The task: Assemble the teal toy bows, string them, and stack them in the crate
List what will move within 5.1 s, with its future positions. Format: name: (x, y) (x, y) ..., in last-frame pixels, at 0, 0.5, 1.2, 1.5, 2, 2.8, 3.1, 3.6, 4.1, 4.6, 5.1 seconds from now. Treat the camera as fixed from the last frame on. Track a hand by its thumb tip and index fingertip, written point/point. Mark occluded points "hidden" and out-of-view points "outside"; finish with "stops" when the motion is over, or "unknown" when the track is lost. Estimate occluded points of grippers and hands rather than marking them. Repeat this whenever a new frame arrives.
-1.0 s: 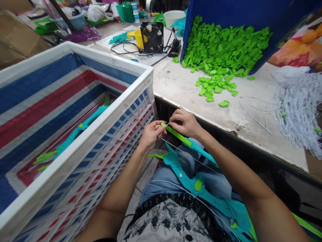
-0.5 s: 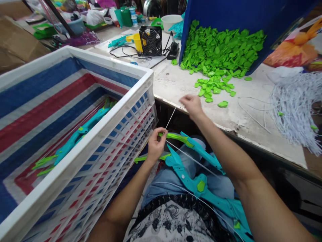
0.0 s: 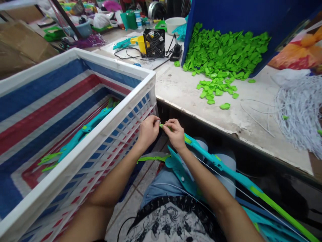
teal and green toy bow: (236, 176) (237, 176) (236, 177) (234, 175) (222, 168) (219, 170) stops
teal and green toy bow: (191, 186) (191, 186) (191, 186) (191, 186) (191, 186) (202, 215) (208, 217) (205, 217) (206, 216) (207, 218) (207, 218)
white bow string: (231, 183) (235, 185) (236, 183) (234, 190) (169, 149) (162, 148) stops
white bow string: (179, 188) (179, 188) (179, 188) (179, 188) (179, 188) (195, 232) (183, 224) (176, 209) stops
left hand: (162, 122)/(163, 122) (167, 123)/(165, 123) (169, 125)/(169, 124) (170, 130)/(170, 129) (161, 147)/(163, 141) (173, 186)/(177, 183) (157, 170)/(157, 171) (150, 151)/(151, 151) (149, 150)/(151, 150) (151, 151)/(152, 151) (152, 150)/(152, 150)
right hand: (164, 127)/(163, 128) (167, 122)/(164, 121) (168, 123)/(166, 124) (171, 126)/(169, 128) (169, 134)/(167, 135) (160, 167)/(156, 154) (167, 165)/(163, 152) stops

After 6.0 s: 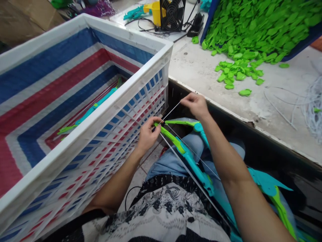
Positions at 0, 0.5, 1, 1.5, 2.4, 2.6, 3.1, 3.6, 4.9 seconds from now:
teal and green toy bow: (247, 171) (247, 171) (247, 171) (247, 171) (247, 171) (233, 157) (226, 152) (227, 156) hidden
teal and green toy bow: (207, 185) (189, 148) (190, 162) (196, 169) (199, 183) (206, 188) (210, 185) (217, 164) hidden
white bow string: (207, 167) (207, 167) hidden hidden hidden (175, 132) (210, 148) (244, 157) hidden
white bow string: (186, 167) (194, 182) (190, 179) (194, 177) (179, 178) (180, 175) (186, 190) (240, 159) hidden
left hand: (163, 126)/(164, 125) (160, 115)/(157, 115) (161, 120)/(159, 122) (161, 119)/(162, 119) (159, 133)/(161, 134) (152, 136)/(153, 130) (160, 164)/(162, 160) (203, 156)/(212, 144) unknown
right hand: (183, 99)/(184, 102) (157, 126)/(155, 127) (162, 119)/(156, 117) (163, 119)/(160, 119) (163, 129)/(161, 132) (183, 130)/(180, 130) (217, 151)/(217, 141) (221, 143)/(216, 141) (124, 94)/(112, 81)

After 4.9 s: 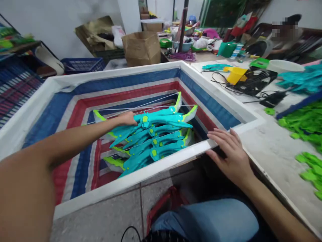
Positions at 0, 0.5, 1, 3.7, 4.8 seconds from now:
white bow string: hidden (159, 125) (162, 118) hidden hidden
right hand: (209, 149)/(207, 135) (203, 151)/(201, 135) (203, 150)/(201, 134) unknown

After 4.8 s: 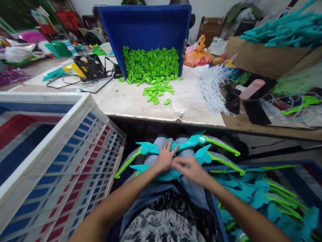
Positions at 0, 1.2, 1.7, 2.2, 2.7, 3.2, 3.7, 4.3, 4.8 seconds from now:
teal and green toy bow: (172, 146) (176, 145) (176, 144) (176, 145) (178, 143) (178, 144) (181, 145) (185, 146) (188, 146)
small green plastic cap: (167, 102) (167, 102) (167, 102) (167, 102) (171, 102) (182, 111) (183, 111) (196, 113) (191, 142)
left hand: (178, 157)/(179, 145) (177, 136)/(178, 139) (179, 140)/(178, 139) (178, 140)/(178, 138) (176, 148)/(179, 140) (180, 140)/(177, 141) (183, 140)/(180, 142) (187, 141)/(187, 143) (193, 138)/(186, 145)
right hand: (171, 161)/(170, 166) (177, 145)/(174, 145) (177, 147)/(177, 136) (174, 132)/(173, 130) (172, 102)/(172, 104) (183, 112)/(185, 115) (183, 113)/(184, 113) (194, 115)/(195, 110) (192, 142)/(190, 138)

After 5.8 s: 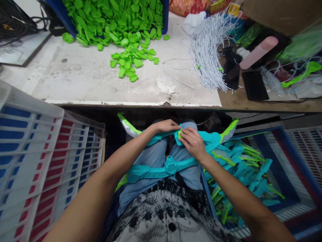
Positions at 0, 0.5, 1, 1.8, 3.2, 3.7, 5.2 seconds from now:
teal and green toy bow: (171, 165) (171, 165) (171, 165) (175, 169) (173, 169) (178, 168) (174, 164)
small green plastic cap: (180, 134) (180, 139) (178, 138) (174, 139) stops
small green plastic cap: hidden hidden hidden hidden (192, 140) (189, 172) (177, 171)
left hand: (183, 128)/(177, 134) (183, 136)/(177, 133) (180, 136)/(177, 125) (176, 170)/(171, 156) (162, 163)/(172, 152) (178, 170)/(172, 170) (180, 171)/(176, 167)
right hand: (180, 139)/(177, 135) (178, 138)/(182, 127) (182, 153)/(185, 144) (132, 81)/(134, 81) (194, 143)/(190, 137) (190, 180)/(186, 172) (177, 175)/(174, 163)

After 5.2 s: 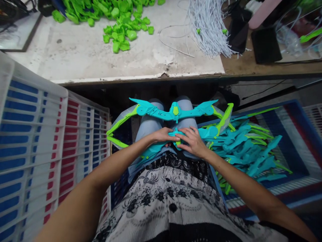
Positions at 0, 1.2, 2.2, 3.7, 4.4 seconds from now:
teal and green toy bow: (175, 113) (175, 113) (175, 113) (175, 113) (166, 114)
teal and green toy bow: (176, 138) (170, 140) (172, 138) (169, 139) (164, 139)
small green plastic cap: (176, 110) (176, 110) (176, 110) (176, 110) (167, 111)
small green plastic cap: hidden hidden (154, 61) (169, 140) (165, 139)
left hand: (181, 140)/(178, 139) (172, 152)/(176, 138) (172, 137)/(171, 128) (171, 136)/(171, 133) (167, 121)/(163, 105)
right hand: (178, 146)/(175, 135) (136, 54)/(134, 52) (153, 66)/(153, 65) (169, 140)/(168, 127) (185, 47)/(183, 50)

